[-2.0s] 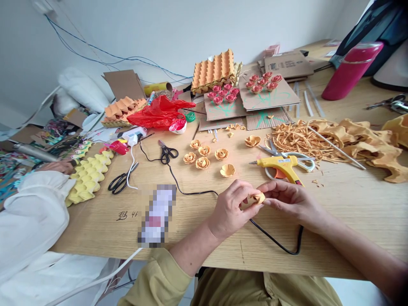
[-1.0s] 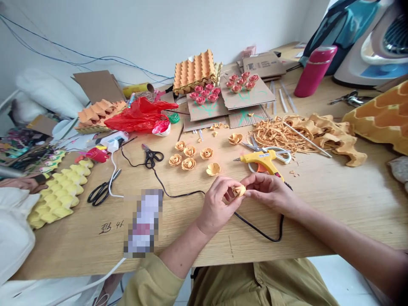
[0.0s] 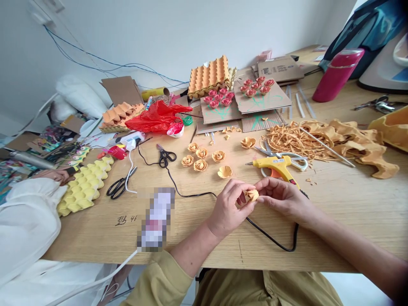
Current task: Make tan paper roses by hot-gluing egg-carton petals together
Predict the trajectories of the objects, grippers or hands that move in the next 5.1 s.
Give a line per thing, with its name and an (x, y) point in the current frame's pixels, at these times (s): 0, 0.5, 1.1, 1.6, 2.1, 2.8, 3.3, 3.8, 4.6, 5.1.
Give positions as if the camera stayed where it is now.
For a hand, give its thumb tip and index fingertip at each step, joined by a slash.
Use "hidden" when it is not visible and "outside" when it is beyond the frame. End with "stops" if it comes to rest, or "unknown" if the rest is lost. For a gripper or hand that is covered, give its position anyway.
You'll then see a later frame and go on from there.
right hand: (258, 200)/(255, 191) (258, 198)/(252, 183) (258, 199)/(253, 185) stops

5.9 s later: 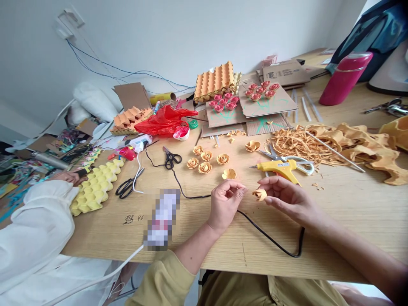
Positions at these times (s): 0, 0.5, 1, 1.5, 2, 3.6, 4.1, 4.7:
tan paper rosebud: (260, 195) (261, 197) (258, 200) (257, 201) (257, 201) (252, 190) (247, 192) (241, 183)
left hand: (247, 188)/(245, 192) (246, 187)/(241, 194) (251, 193)/(260, 193) (265, 208)/(263, 200) (265, 209)/(261, 198) (254, 196)/(254, 187) (248, 196)/(250, 190) (245, 189)/(243, 179)
right hand: (265, 197)/(260, 184) (266, 200)/(261, 186) (263, 202)/(259, 188) (265, 203)/(259, 190) (263, 203)/(257, 189) (286, 173)/(287, 169) (281, 179)/(289, 171) (289, 181)/(278, 185)

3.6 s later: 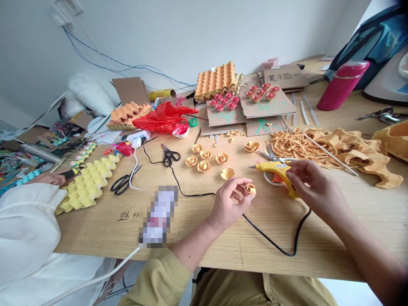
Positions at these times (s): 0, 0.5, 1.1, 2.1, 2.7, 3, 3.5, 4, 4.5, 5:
tan paper rosebud: (250, 190) (244, 191) (240, 182) (233, 178) (234, 179) (234, 178) (234, 178) (232, 179) (234, 179) (242, 186)
yellow hot glue gun: (280, 170) (279, 170) (284, 169) (278, 174) (279, 174) (280, 175) (279, 175) (278, 179) (286, 164) (277, 165)
left hand: (253, 195)/(252, 186) (246, 196)/(248, 190) (243, 188)/(241, 179) (238, 183)/(234, 175) (238, 184)/(234, 175) (238, 184)/(234, 175) (238, 183)/(233, 175) (236, 183)/(232, 175) (238, 183)/(234, 177) (242, 190)/(242, 183)
right hand: (284, 174)/(284, 170) (279, 180)/(286, 173) (287, 182)/(276, 186) (286, 181)/(274, 191) (286, 182)/(274, 192) (287, 183)/(275, 192) (286, 184)/(277, 193) (283, 189)/(275, 195) (285, 174)/(284, 184) (280, 174)/(287, 173)

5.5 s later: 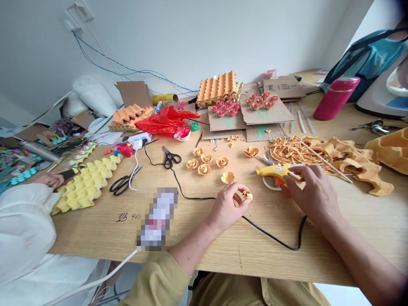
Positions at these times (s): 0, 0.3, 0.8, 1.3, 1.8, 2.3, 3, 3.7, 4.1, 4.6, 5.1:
tan paper rosebud: (247, 196) (253, 196) (255, 200) stops
left hand: (247, 201)/(248, 195) (253, 202)/(252, 195) (260, 206)/(256, 198) (260, 207)/(258, 200) (260, 208)/(258, 202) (259, 207)/(259, 204) (261, 205)/(257, 201) (260, 207)/(258, 200) (261, 206)/(258, 198) (260, 207)/(259, 200) (260, 206)/(259, 203)
right hand: (284, 178)/(286, 175) (259, 202)/(253, 196) (260, 205)/(255, 200) (261, 205)/(255, 200) (261, 206)/(256, 201) (260, 205)/(256, 202) (262, 204)/(260, 202) (262, 205)/(259, 200) (262, 204)/(261, 196) (263, 204)/(259, 193) (262, 204)/(259, 192)

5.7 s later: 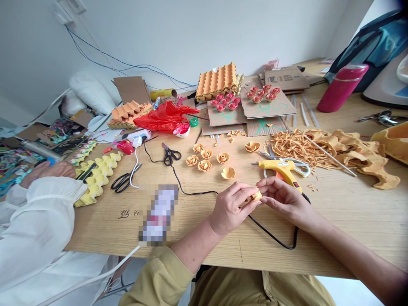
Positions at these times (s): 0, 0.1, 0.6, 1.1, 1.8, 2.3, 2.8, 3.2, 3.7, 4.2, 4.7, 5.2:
right hand: (262, 197)/(259, 188) (262, 198)/(259, 188) (262, 198)/(259, 190) (262, 199)/(259, 189) (263, 200)/(260, 193) (263, 199)/(260, 193) (263, 197)/(260, 196) (262, 198)/(259, 197) (263, 199)/(260, 196) (264, 195)/(258, 188) (263, 196)/(259, 191) (262, 194)/(261, 191)

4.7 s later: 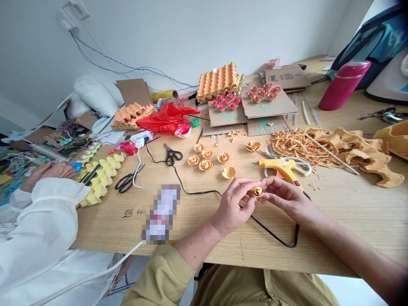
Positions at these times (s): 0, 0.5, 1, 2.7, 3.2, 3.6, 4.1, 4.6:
tan paper rosebud: (258, 191) (252, 191) (257, 198) (244, 172) (238, 167) (241, 169) stops
yellow hot glue gun: (282, 167) (282, 167) (282, 167) (293, 148) (289, 161) (286, 171) (287, 172) hidden
left hand: (254, 197)/(262, 185) (255, 197)/(260, 184) (261, 207)/(258, 173) (249, 175)/(251, 166) (239, 170)/(244, 161) (242, 173)/(248, 162) stops
right hand: (263, 195)/(260, 190) (262, 193)/(262, 190) (265, 190)/(265, 196) (295, 158)/(289, 167) unknown

